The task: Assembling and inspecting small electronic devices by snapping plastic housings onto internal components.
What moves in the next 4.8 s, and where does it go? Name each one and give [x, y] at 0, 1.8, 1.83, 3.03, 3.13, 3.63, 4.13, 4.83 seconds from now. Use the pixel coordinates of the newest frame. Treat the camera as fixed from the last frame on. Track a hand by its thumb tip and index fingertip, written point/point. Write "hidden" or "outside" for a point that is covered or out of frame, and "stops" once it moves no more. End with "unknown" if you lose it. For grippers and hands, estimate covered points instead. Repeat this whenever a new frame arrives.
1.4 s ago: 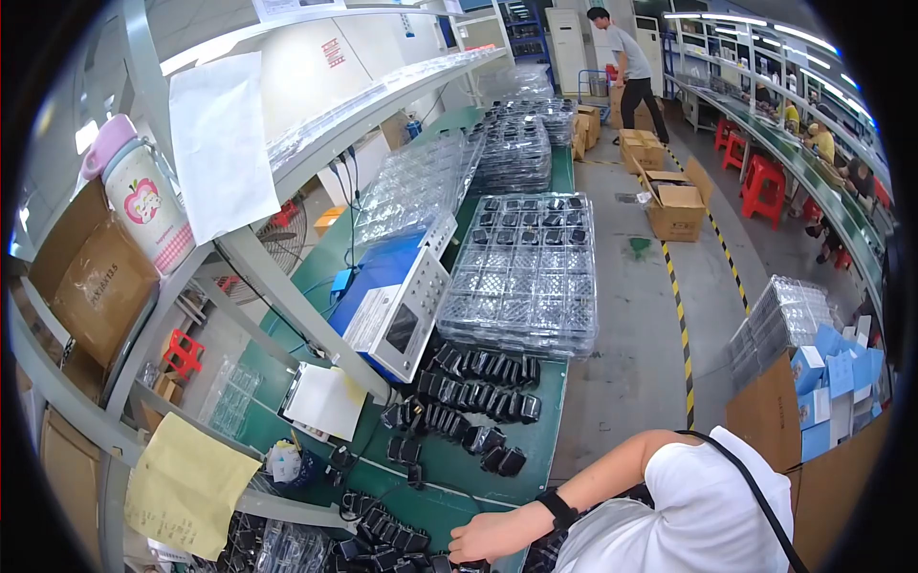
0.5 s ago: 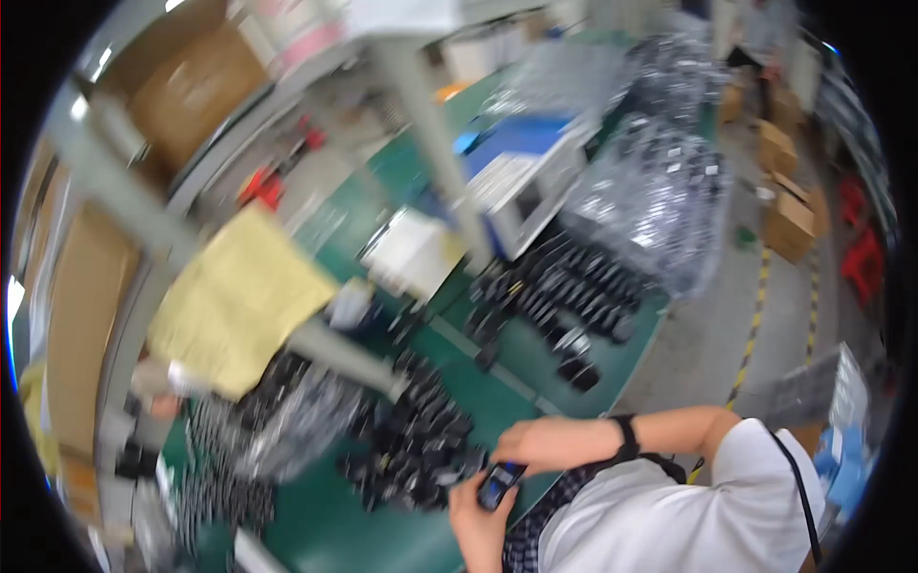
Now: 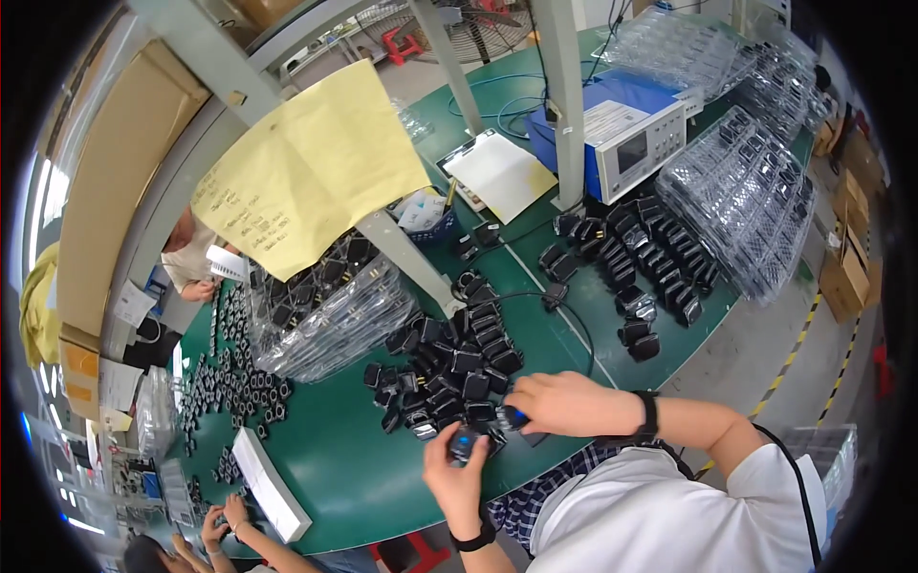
black smartwatch body: [514, 417] [515, 398] stops
black smartwatch body: hidden [536, 435] [535, 434] [532, 438] [512, 445] [407, 442] stops
black smartwatch body: hidden [561, 410] [559, 410] [559, 414] [562, 410] [545, 416] [542, 421] [554, 410]
black smartwatch body: hidden hidden hidden hidden hidden [492, 446] [512, 437] [541, 423]
gray USB hub with cable: [528, 428] [549, 423] [549, 423] [547, 427] [543, 425] [535, 424] [533, 429] [543, 423]
left hand: [490, 441]/[464, 425] [542, 448]/[529, 419] [542, 448]/[529, 419] [547, 441]/[528, 418] [532, 445]/[510, 424] [423, 435]/[398, 425] [499, 444]/[489, 427] [556, 428]/[536, 400]
right hand: [528, 427]/[516, 402] [580, 418]/[559, 401] [580, 418]/[559, 400] [578, 419]/[556, 399] [577, 416]/[558, 397] [565, 417]/[541, 397] [561, 430]/[531, 401] [563, 424]/[536, 388]

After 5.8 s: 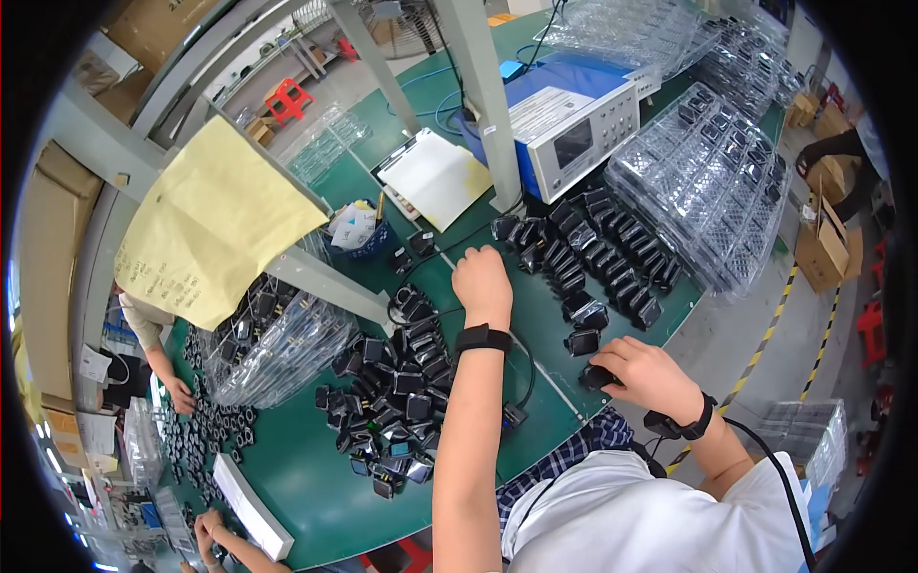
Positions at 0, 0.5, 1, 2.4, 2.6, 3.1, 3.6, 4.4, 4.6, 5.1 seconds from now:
black smartwatch body: [472, 363] [451, 461] [471, 455] [406, 453] [397, 444] hidden hidden hidden hidden hidden
black smartwatch body: [597, 377] [513, 418] [505, 423] [455, 427] [465, 417] [465, 417] [465, 417] hidden hidden hidden
black smartwatch body: hidden [586, 340] [586, 340] [586, 340] [586, 340] [592, 359] [469, 459] [464, 455] [462, 455] [470, 456]
black smartwatch body: hidden hidden hidden hidden hidden [599, 330] [584, 356] [482, 442] stops
gray USB hub with cable: [505, 423] [505, 423] [491, 438] [490, 437] [490, 437] [490, 437] [490, 437] [468, 449] stops
left hand: [499, 264]/[484, 253] [454, 464]/[445, 444] [489, 460]/[465, 437] [429, 445]/[403, 433] [417, 432]/[392, 419] [589, 371]/[579, 349] [470, 459]/[459, 447] [474, 449]/[464, 438] [475, 450]/[463, 438] [492, 457]/[466, 431]
right hand: [608, 389]/[592, 360] [529, 434]/[501, 409] [524, 434]/[494, 412] [477, 435]/[464, 409] [492, 407]/[480, 384] [609, 343]/[603, 325] [606, 371]/[584, 352] [509, 447]/[484, 424] stops

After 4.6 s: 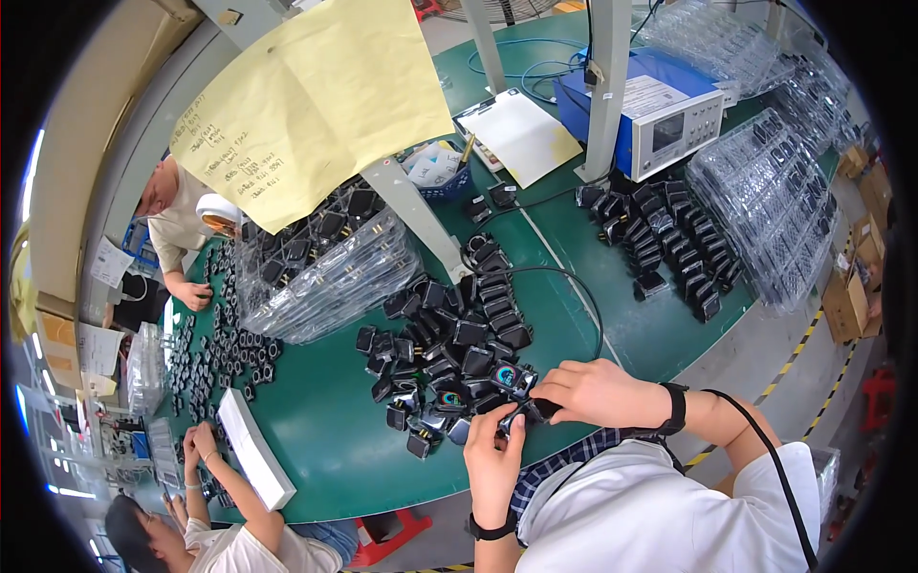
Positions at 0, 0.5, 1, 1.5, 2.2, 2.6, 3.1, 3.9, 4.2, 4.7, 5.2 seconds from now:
black smartwatch body: [509, 423] [517, 424] [444, 389] [437, 382] stops
black smartwatch body: [545, 407] [546, 406] [514, 367] stops
black smartwatch body: hidden hidden hidden hidden [513, 433] [518, 427] [510, 428] [507, 426] [522, 418] [519, 422] [493, 422]
black smartwatch body: hidden hidden hidden [654, 279] [630, 321] [564, 391] hidden hidden [561, 397] [551, 406] [526, 397]
gray USB hub with cable: [526, 414] [531, 416] [545, 403] [545, 403] [545, 403] [539, 408] hidden hidden [547, 409] [538, 415] hidden
left hand: [521, 419]/[510, 405] [536, 429]/[516, 398] [455, 386]/[425, 369] [645, 301]/[630, 281] [528, 445]/[499, 420] [526, 444]/[504, 414] [521, 444]/[503, 413] [522, 436]/[509, 411] [544, 430]/[515, 395] [543, 430]/[517, 399] [518, 427]/[499, 405]
right hand: [558, 421]/[538, 391] [561, 419]/[542, 389] [534, 373]/[530, 345] [654, 274]/[646, 262] [634, 349]/[620, 326] [575, 405]/[538, 383] [550, 418]/[537, 408] [542, 415]/[525, 401] [577, 403]/[547, 366] [565, 414]/[539, 383] [550, 402]/[532, 378]

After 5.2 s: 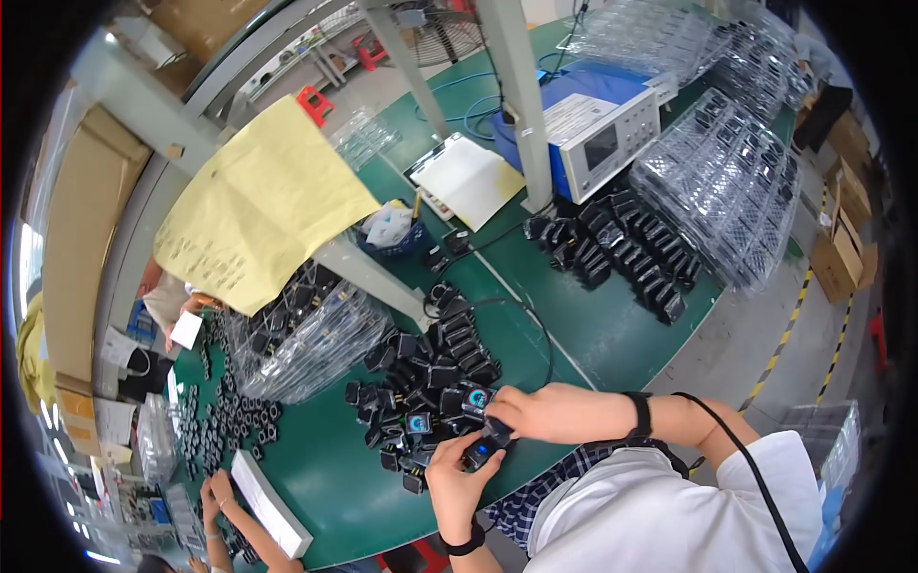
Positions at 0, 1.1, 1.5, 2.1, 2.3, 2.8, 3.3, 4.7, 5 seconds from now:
black smartwatch body: [479, 453] [419, 433] stops
black smartwatch body: [498, 427] [479, 414] [473, 410] stops
black smartwatch body: hidden hidden hidden [598, 370] [602, 373] [521, 466] [514, 464] [493, 460] [464, 463]
black smartwatch body: hidden hidden hidden [592, 353] [591, 350] [589, 369] [537, 424] [525, 425] [521, 417]
gray USB hub with cable: hidden [529, 433] [529, 433] [529, 433] [529, 433] [529, 433] [512, 442] [514, 435] [514, 435]
left hand: [503, 454]/[481, 437] [512, 381]/[488, 355] [595, 282]/[573, 249] [597, 382]/[578, 348] [606, 391]/[593, 362] [542, 467]/[517, 450] [526, 468]/[501, 449] [518, 455]/[491, 438] [482, 449]/[447, 437]
right hand: [526, 427]/[504, 409] [565, 311]/[550, 294] [598, 274]/[581, 254] [614, 359]/[598, 339] [613, 361]/[591, 347] [601, 382]/[578, 364] [555, 435]/[527, 420] [547, 436]/[536, 412] [534, 395]/[524, 376]

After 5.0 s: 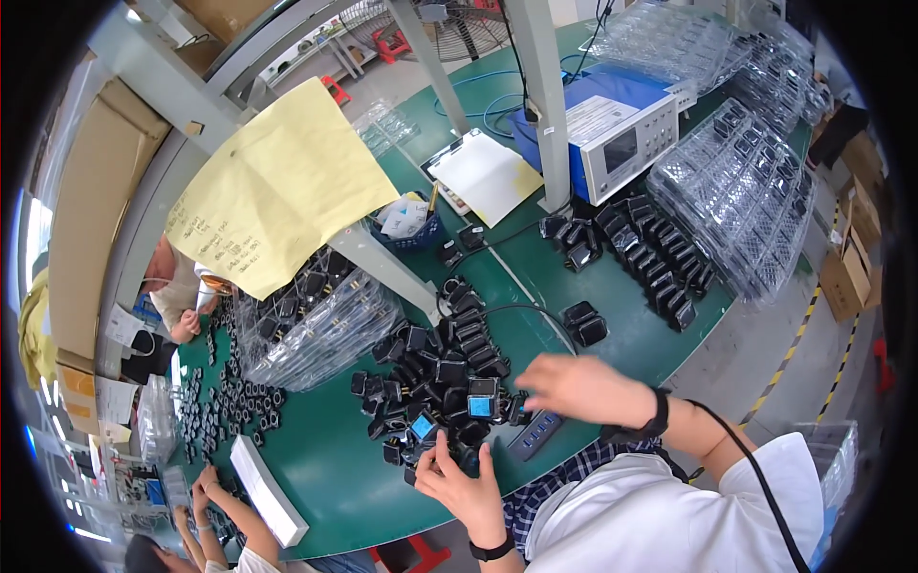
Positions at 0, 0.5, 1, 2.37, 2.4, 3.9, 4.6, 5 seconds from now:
black smartwatch body: [590, 331] [617, 367] [641, 402] [514, 450] [514, 449] hidden hidden hidden
black smartwatch body: [579, 315] [611, 312] [597, 338] [536, 429] [536, 428] hidden hidden hidden
left hand: [485, 448]/[451, 433] [611, 366]/[609, 348] [638, 416]/[633, 393] [538, 450]/[511, 429] [538, 450]/[512, 429] [574, 268]/[567, 259] [501, 441]/[486, 430] [520, 440]/[510, 437]
right hand: [541, 396]/[532, 376] [626, 326]/[606, 307] [611, 357]/[589, 328] [561, 426]/[534, 411] [560, 427]/[532, 412] [594, 269]/[595, 266] [572, 421]/[546, 395] [560, 427]/[532, 409]

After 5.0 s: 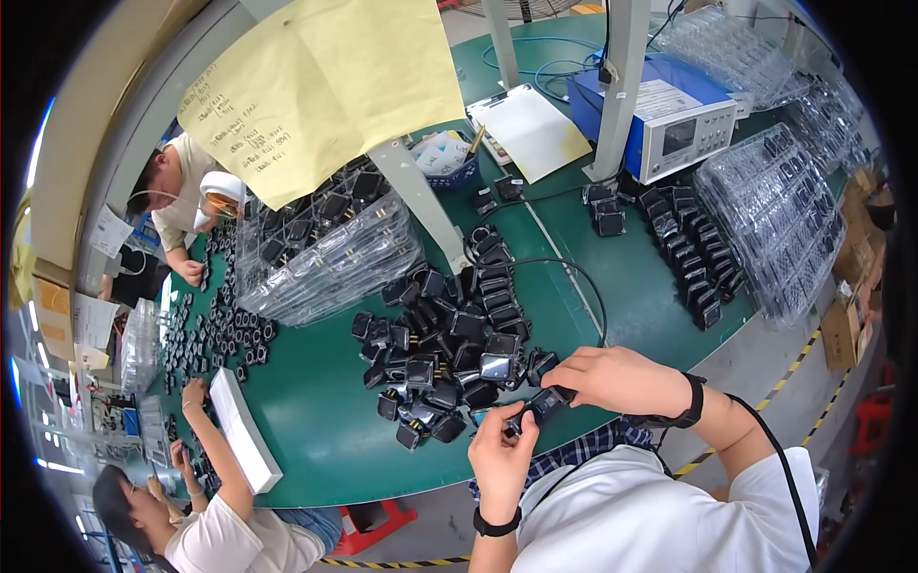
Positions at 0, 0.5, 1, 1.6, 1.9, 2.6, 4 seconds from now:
black smartwatch body: [514, 421] [524, 420] [517, 425] [529, 423] [534, 424] [443, 436] [377, 445]
black smartwatch body: [565, 391] [564, 394] [551, 408] [549, 413] [549, 411] [534, 361] [548, 316]
gray USB hub with cable: [542, 405] [545, 409] [535, 418] [535, 423] [537, 421] [535, 405] [535, 405]
left hand: [528, 411]/[518, 406] [533, 419]/[526, 412] [531, 415]/[524, 411] [543, 426]/[524, 406] [550, 428]/[528, 401] [464, 427]/[434, 416] [635, 362]/[634, 335]
right hand: [574, 404]/[550, 380] [573, 410]/[552, 386] [567, 409]/[547, 395] [565, 408]/[545, 396] [570, 409]/[547, 392] [537, 382]/[537, 348] [651, 324]/[649, 301]

